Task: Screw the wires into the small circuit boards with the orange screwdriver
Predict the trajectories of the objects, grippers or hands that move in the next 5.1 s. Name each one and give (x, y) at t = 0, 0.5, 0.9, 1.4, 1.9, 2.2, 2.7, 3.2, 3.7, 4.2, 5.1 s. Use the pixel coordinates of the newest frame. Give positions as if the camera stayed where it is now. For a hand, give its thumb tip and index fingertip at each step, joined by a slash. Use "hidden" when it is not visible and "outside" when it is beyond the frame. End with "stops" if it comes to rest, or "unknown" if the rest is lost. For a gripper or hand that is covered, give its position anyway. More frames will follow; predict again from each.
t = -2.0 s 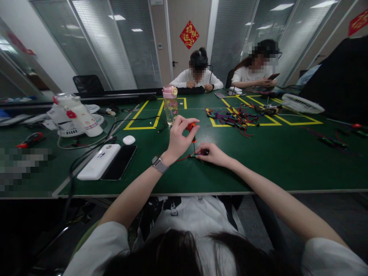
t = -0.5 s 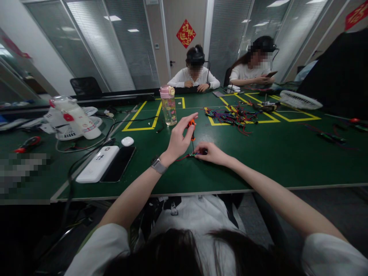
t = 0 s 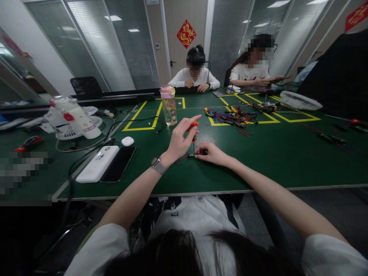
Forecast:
left hand: (197, 128)/(202, 117) (202, 130)/(204, 121) (203, 130)/(202, 122) (200, 129)/(201, 123) (193, 124)/(194, 114) (195, 126)/(195, 120) (198, 128)/(198, 122) (200, 129)/(200, 121) (200, 129)/(200, 118) (194, 127)/(201, 116) (199, 128)/(202, 121)

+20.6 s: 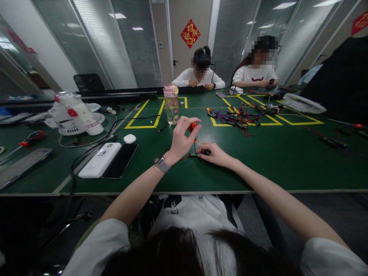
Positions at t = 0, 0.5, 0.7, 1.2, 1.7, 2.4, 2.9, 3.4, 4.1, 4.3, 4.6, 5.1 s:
left hand: (199, 126)/(201, 122) (200, 125)/(200, 121) (198, 125)/(201, 120) (201, 127)/(202, 119) (195, 124)/(201, 116) (196, 125)/(201, 116) (196, 125)/(201, 115) (198, 126)/(201, 115) (200, 127)/(202, 119) (200, 127)/(202, 117) (195, 125)/(200, 115) (195, 126)/(201, 113)

